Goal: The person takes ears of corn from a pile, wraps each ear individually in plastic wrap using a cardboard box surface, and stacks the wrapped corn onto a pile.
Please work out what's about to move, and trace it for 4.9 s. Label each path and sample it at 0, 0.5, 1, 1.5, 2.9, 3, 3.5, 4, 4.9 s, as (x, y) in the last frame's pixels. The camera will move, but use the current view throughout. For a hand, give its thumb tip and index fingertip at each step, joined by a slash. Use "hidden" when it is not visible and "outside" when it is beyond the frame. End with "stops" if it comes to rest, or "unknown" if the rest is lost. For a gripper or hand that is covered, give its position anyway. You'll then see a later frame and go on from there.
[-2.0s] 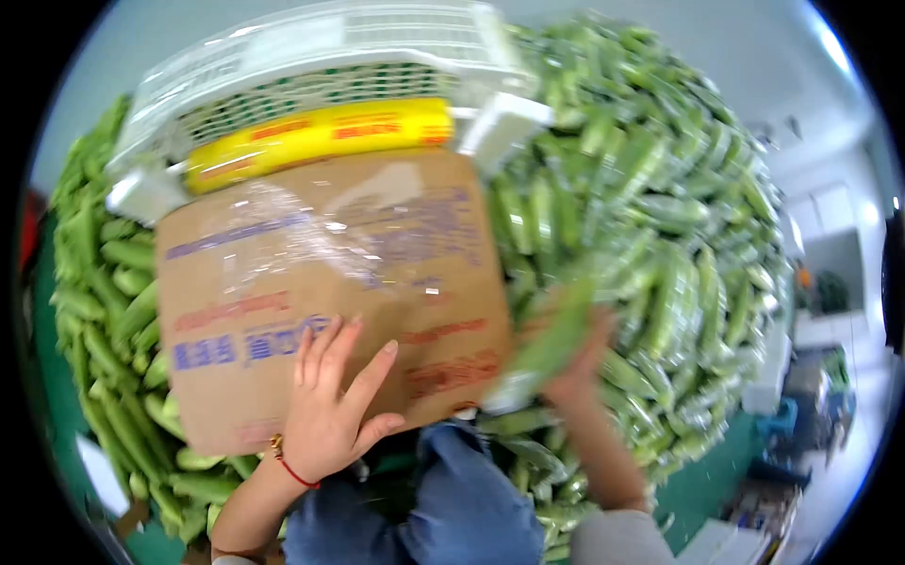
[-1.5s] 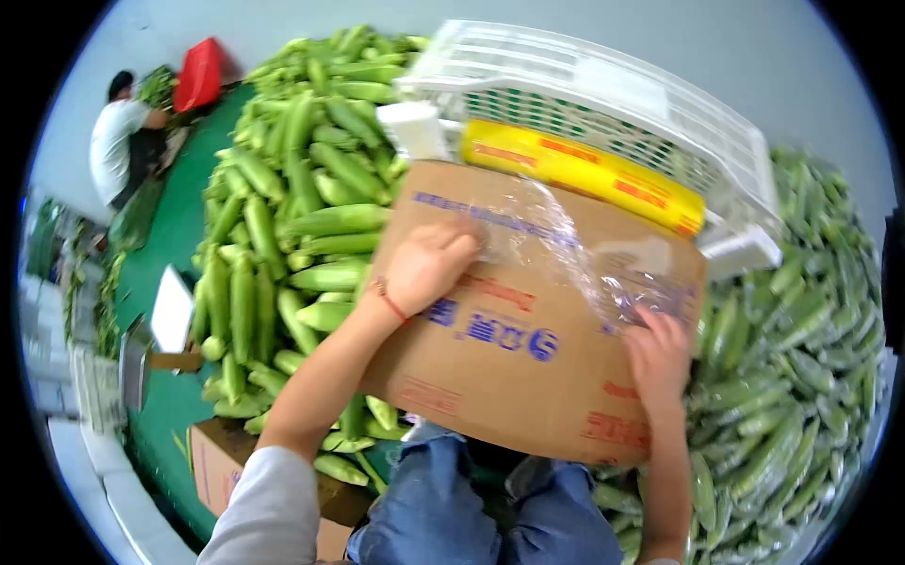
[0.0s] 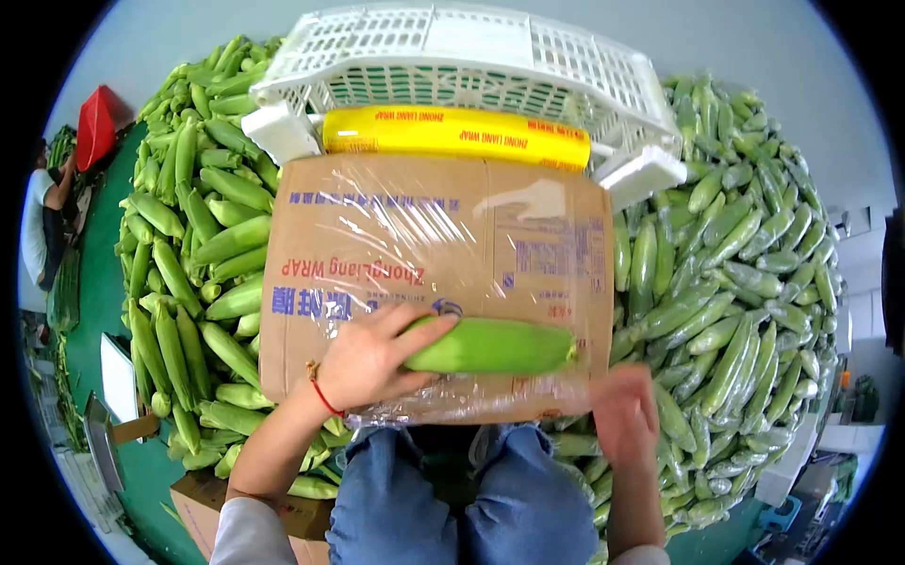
ear of corn: (484, 346) (427, 320) (456, 340) (443, 315) (453, 342) (494, 348) (584, 318) hidden hidden
clear plastic wrap sheet: (445, 282) (454, 249) (451, 262) (443, 241) (447, 242) (458, 234) (458, 234) (458, 234) (417, 297)
left hand: (427, 379)/(452, 320) (355, 268)/(362, 265) (425, 298)/(417, 251) (424, 288)/(418, 220) (350, 293)/(373, 274) (389, 332)/(416, 324) (509, 411)/(533, 337) (380, 323)/(376, 276) (246, 347)/(218, 350)
right hand: (578, 405)/(568, 379) (465, 315)/(483, 290) (455, 361)/(467, 315) (450, 347)/(447, 288) (541, 349)/(571, 282) (611, 285)/(612, 239) (557, 341)/(550, 311) (721, 323)/(742, 308) (557, 402)/(559, 403)

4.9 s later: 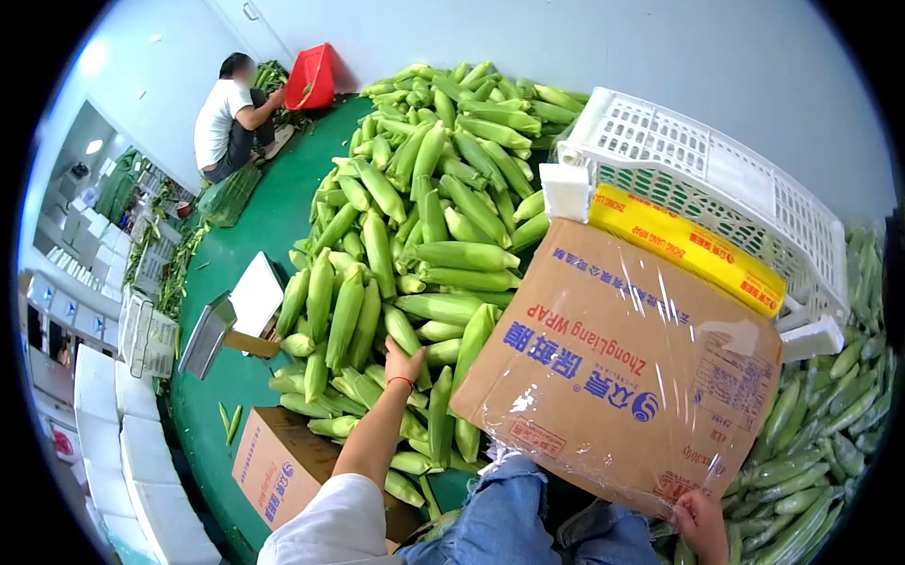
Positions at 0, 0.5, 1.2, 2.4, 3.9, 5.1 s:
ear of corn: (402, 332) (623, 430) (630, 405) (626, 407) (719, 517) hidden
clear plastic wrap sheet: (622, 381) (650, 374) (651, 355) (678, 345) (747, 384) (633, 377)
left hand: (422, 347)/(390, 335) (572, 439)/(611, 405) (614, 339)/(611, 337) (661, 341)/(683, 297) (671, 528)/(728, 488) (359, 327)/(331, 302)
right hand: (680, 508)/(680, 509) (675, 518)/(677, 515) (664, 416)/(685, 401) (640, 440)/(663, 402) (725, 529)/(732, 505) (688, 504)/(686, 508)

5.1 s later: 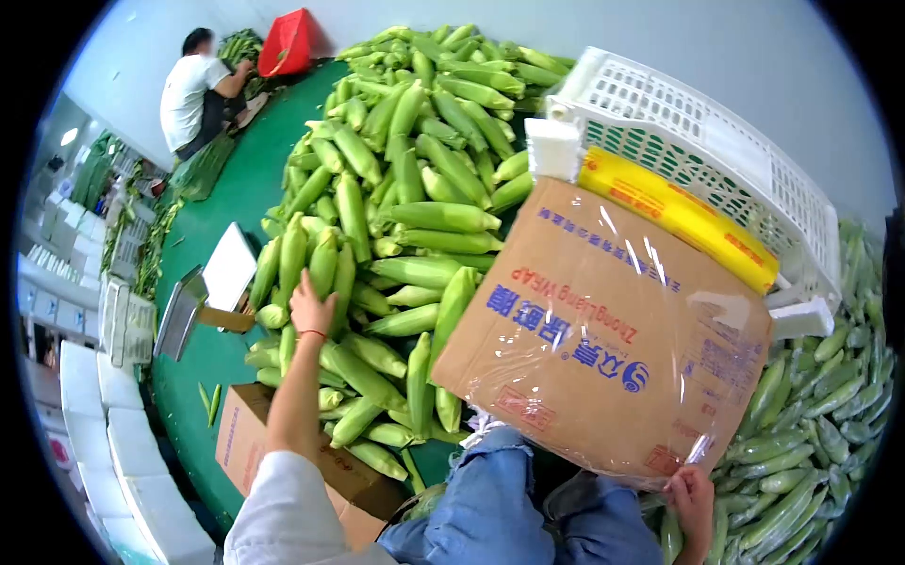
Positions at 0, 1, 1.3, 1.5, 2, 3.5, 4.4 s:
ear of corn: (322, 268) (655, 378) (673, 376) (657, 377) (670, 409) (713, 404) (678, 467)
clear plastic wrap sheet: (622, 346) (649, 326) (663, 316) (651, 327) (653, 330) (660, 291) (660, 291)
left hand: (333, 295)/(304, 269) (535, 375)/(537, 366) (610, 385)/(600, 366) (558, 377)/(553, 367) (614, 439)/(624, 377) (679, 375)/(704, 319) (651, 442)/(650, 397)
right hand: (677, 479)/(676, 483) (654, 399)/(680, 375) (662, 387)/(682, 373) (662, 384)/(679, 373) (650, 410)/(668, 397) (688, 429)/(619, 433) (721, 445)/(736, 435)

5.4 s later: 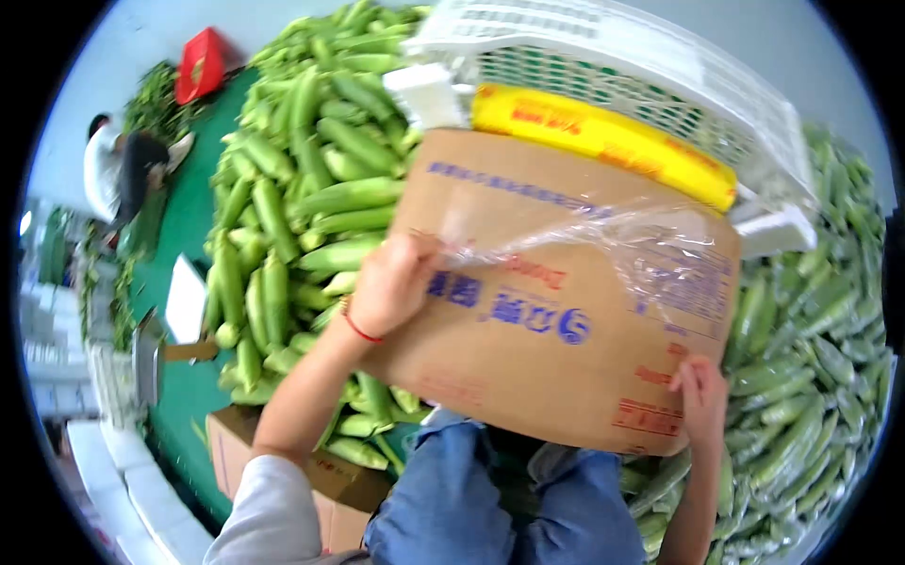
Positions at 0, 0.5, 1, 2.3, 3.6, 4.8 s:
ear of corn: (316, 375) (316, 375) (305, 376) (575, 345) (591, 305) (564, 329)
clear plastic wrap sheet: (573, 240) (567, 235) (563, 299) (559, 265) (583, 231) (602, 234)
left hand: (438, 253)/(438, 250) (425, 267)/(424, 268) (324, 378)/(300, 368) (446, 343)/(438, 331) (578, 252)/(590, 186) (451, 236)/(478, 244)
right hand: (674, 367)/(677, 357) (674, 317)/(673, 310) (672, 433)/(670, 434) (587, 356)/(620, 327) (575, 335)/(596, 284) (587, 401)/(608, 331)

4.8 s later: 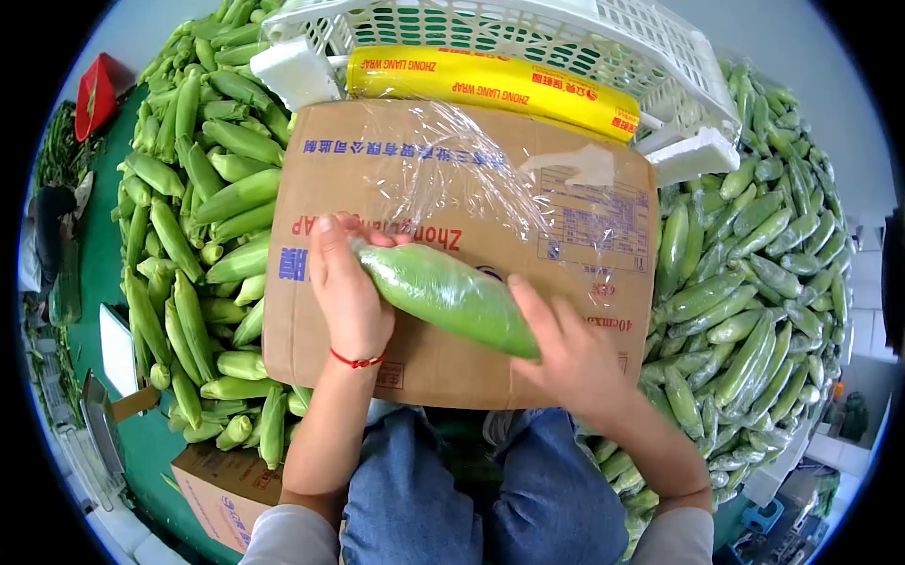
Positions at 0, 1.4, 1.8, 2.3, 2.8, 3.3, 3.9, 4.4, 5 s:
ear of corn: (450, 297) (321, 333) (277, 313) (278, 280) (711, 372) (710, 538) hidden hidden hidden
bunch of wrapped corn ears: hidden (562, 379) (543, 396) (540, 391) (594, 441) (660, 530) hidden hidden hidden
clear plastic wrap sheet: (474, 184) (474, 184) (474, 184) (474, 184) (474, 184) (474, 184) (474, 184) (486, 175) (469, 257)
left hand: (328, 215)/(358, 217) (284, 303)/(323, 271) (237, 270)/(265, 246) (265, 231)/(278, 206) (733, 397)/(728, 307) (696, 548)/(723, 517) (399, 456)/(396, 419) (381, 238)/(370, 221) (270, 378)/(265, 379)
right hand: (515, 361)/(519, 284) (608, 429)/(601, 432) (544, 425)/(555, 394) (539, 418)/(546, 384) (603, 476)/(605, 433) (685, 542)/(686, 527) (672, 499)/(685, 504) (598, 276)/(601, 263) (612, 368)/(612, 361)

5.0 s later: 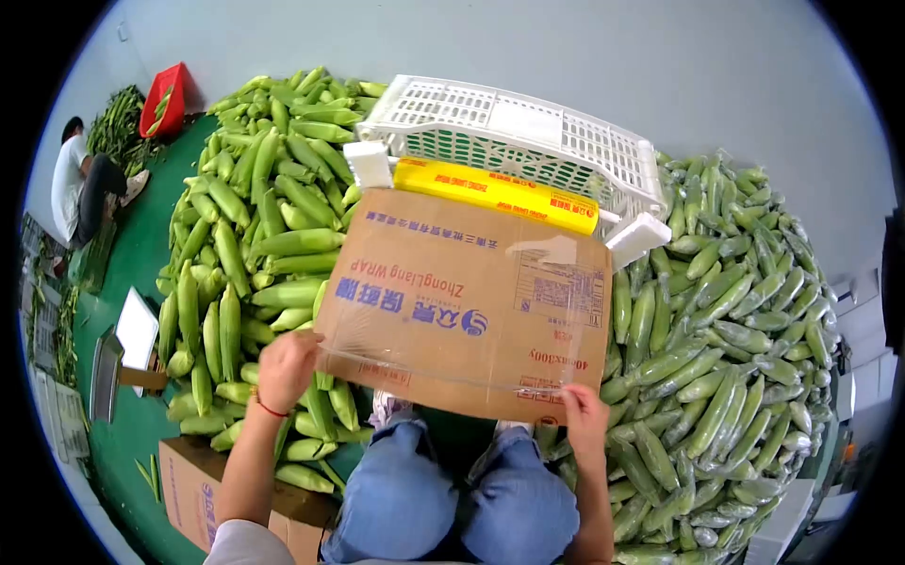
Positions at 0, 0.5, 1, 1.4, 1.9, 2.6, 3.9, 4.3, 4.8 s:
ear of corn: hidden (269, 439) (267, 385) (486, 335) (468, 315) (478, 344) (542, 385) (467, 344) (512, 370)
clear plastic wrap sheet: (467, 304) (467, 307) (465, 306) (476, 292) (477, 274) (483, 279) (491, 249) stops
left hand: (318, 348)/(318, 344) (316, 408)/(292, 398) (258, 384)/(269, 377) (438, 361)/(460, 318) (426, 362)/(421, 332) (460, 345)/(454, 297) (510, 326)/(518, 273) (445, 254)/(443, 250) (419, 348)/(439, 373)
right hand: (568, 390)/(569, 387) (560, 384)/(556, 380) (563, 384)/(560, 379) (559, 389)/(558, 381) (506, 319)/(516, 310) (489, 336)/(509, 313) (541, 407)/(524, 405) (483, 364)/(446, 363) (605, 329)/(596, 295)

